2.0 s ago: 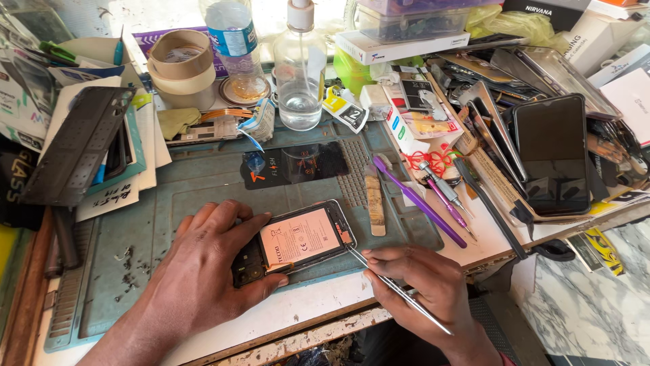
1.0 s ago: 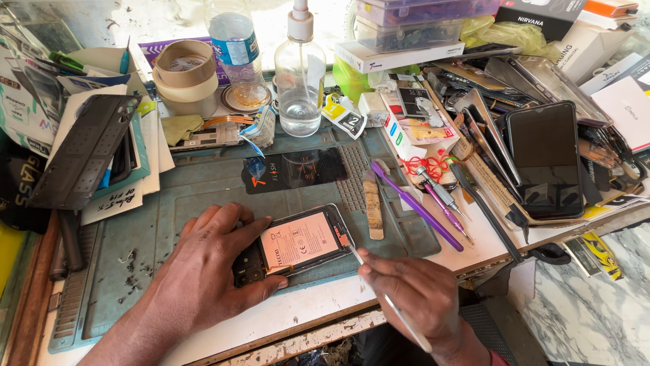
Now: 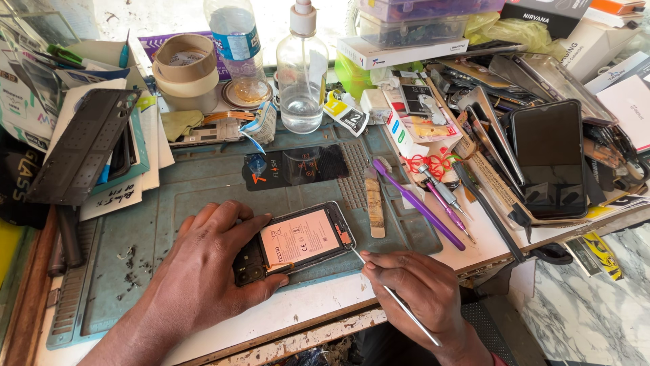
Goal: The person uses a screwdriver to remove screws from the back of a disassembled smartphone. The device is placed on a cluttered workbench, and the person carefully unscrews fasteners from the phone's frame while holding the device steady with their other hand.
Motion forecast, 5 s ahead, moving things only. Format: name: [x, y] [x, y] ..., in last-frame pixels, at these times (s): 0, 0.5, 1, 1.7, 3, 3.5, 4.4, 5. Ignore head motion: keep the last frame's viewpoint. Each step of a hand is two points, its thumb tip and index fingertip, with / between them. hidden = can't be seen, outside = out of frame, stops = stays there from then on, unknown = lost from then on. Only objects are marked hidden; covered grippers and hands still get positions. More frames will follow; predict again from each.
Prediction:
metal tweezers: [396, 297] [406, 290] [390, 276] [370, 257] [387, 262] [374, 262] [376, 279] [374, 262]
left hand: [283, 282]/[269, 215] [274, 285]/[266, 216] [278, 286]/[266, 216] [277, 286]/[269, 216] [333, 268]/[316, 209] [333, 268]/[310, 218] [334, 271]/[309, 217] [334, 273]/[312, 217]
right hand: [366, 273]/[372, 270] [379, 266]/[382, 260] [356, 259]/[347, 229] [359, 249]/[361, 241] [362, 256]/[363, 248] [364, 264]/[367, 253] [358, 265]/[359, 252] [359, 267]/[363, 248]

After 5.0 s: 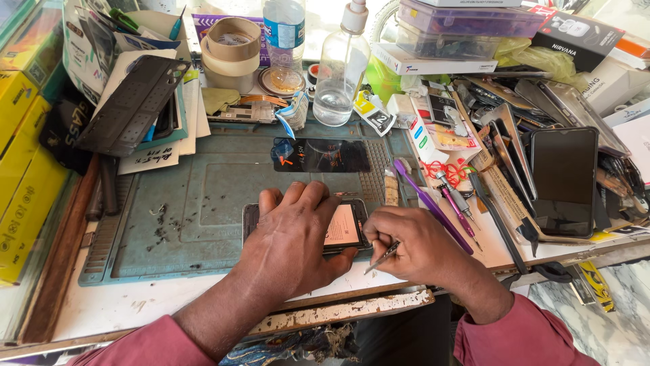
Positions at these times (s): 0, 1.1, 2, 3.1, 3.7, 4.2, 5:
metal tweezers: [386, 255] [475, 264] [430, 245] [443, 270] [412, 273] [411, 270] [406, 205]
left hand: [349, 259]/[334, 204] [350, 258]/[335, 202] [349, 260]/[340, 203] [353, 265]/[344, 201] [353, 264]/[341, 200] [354, 262]/[343, 200] [357, 268]/[374, 251]
right hand: [370, 258]/[377, 241] [444, 233]/[423, 242] [407, 231]/[415, 207] [420, 259]/[414, 233] [395, 270]/[392, 250] [393, 266]/[394, 259] [405, 213]/[406, 198]

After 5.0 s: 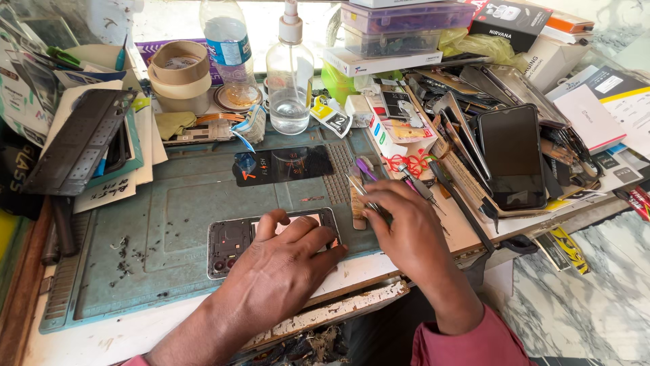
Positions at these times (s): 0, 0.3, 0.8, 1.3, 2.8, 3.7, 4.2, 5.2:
gray screwdriver: [421, 188] [427, 185] [432, 178] [385, 202] [357, 234] [357, 232] [355, 223] [357, 229]
left hand: [324, 271]/[340, 252] [317, 276]/[331, 260] [315, 295]/[312, 285] [322, 336]/[312, 279] [331, 331]/[315, 277] [329, 330]/[313, 272] [328, 330]/[318, 282] [330, 329]/[317, 275]
right hand: [368, 209]/[366, 195] [424, 190]/[425, 176] [434, 188]/[431, 158] [382, 220]/[393, 175] [353, 248]/[361, 209] [350, 246]/[354, 199] [358, 237]/[360, 186] [351, 246]/[356, 195]

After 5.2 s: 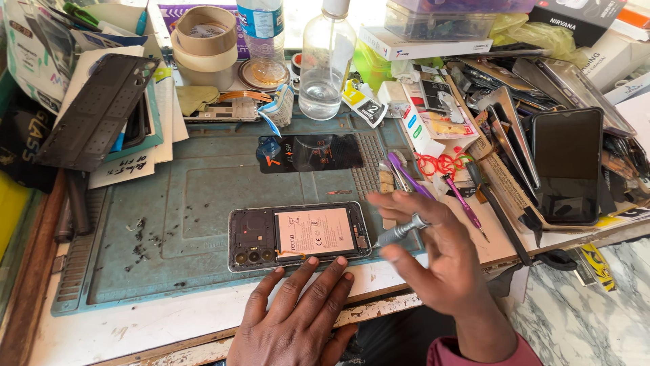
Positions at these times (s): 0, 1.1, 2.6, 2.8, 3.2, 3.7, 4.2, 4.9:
gray screwdriver: [397, 234] [396, 228] [400, 225] [405, 232] [408, 232] [411, 236] [402, 235] [407, 232]
black phone back cover: [97, 112] [97, 112] [97, 112] [114, 92] [107, 96] [312, 158] [311, 164] [306, 163]
left hand: [354, 334]/[343, 276] [351, 334]/[344, 277] [287, 269]/[270, 230] [180, 135]/[105, 92] [142, 134]/[71, 107] [302, 190]/[297, 146] [283, 195]/[282, 171] [271, 198]/[268, 186]
right hand: [387, 251]/[399, 197] [409, 228]/[390, 188] [397, 236]/[397, 193] [402, 245]/[398, 198] [403, 239]/[402, 191] [408, 244]/[410, 195] [404, 249]/[397, 203] [410, 242]/[425, 181]

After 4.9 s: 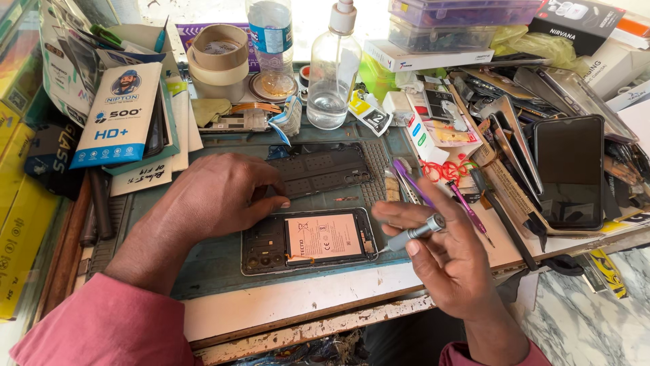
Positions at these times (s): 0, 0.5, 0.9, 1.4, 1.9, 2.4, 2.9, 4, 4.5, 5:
gray screwdriver: [410, 236] [408, 230] [402, 212] [388, 206] [384, 208] stops
left hand: [281, 205]/[278, 194] [279, 206]/[278, 195] [289, 223]/[281, 199] [294, 228]/[283, 203] [291, 226]/[283, 204] stops
right hand: [414, 245]/[426, 187] [403, 246]/[427, 175] [396, 224]/[413, 163] [381, 218]/[394, 162] [365, 213]/[378, 168] [397, 217]/[371, 184] [376, 216]/[368, 177] [393, 213]/[371, 170] [381, 214]/[373, 168] [373, 214]/[372, 177]

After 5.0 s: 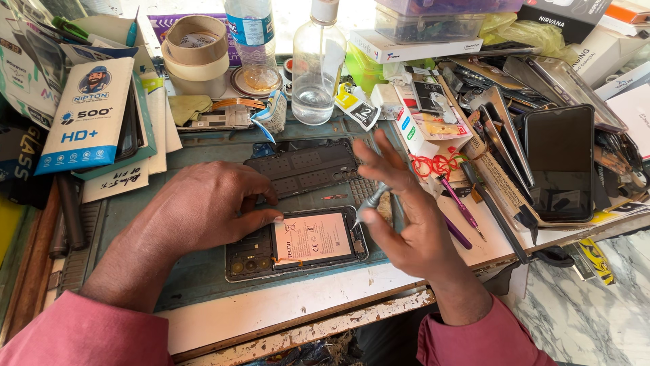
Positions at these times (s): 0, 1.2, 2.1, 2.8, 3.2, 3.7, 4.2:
gray screwdriver: [371, 202] [382, 212] [374, 212] [375, 187] [366, 186] [359, 185] [357, 183]
left hand: [277, 222]/[271, 204] [306, 277]/[308, 190] [305, 282]/[311, 204] [304, 279]/[312, 209] [305, 279]/[309, 211] [306, 278]/[312, 213] [300, 276]/[304, 216]
right hand: [362, 213]/[360, 174] [370, 226]/[393, 168] [362, 230]/[386, 174] [372, 202]/[392, 143] [361, 200]/[371, 146] [346, 196]/[345, 155] [370, 189]/[342, 153]

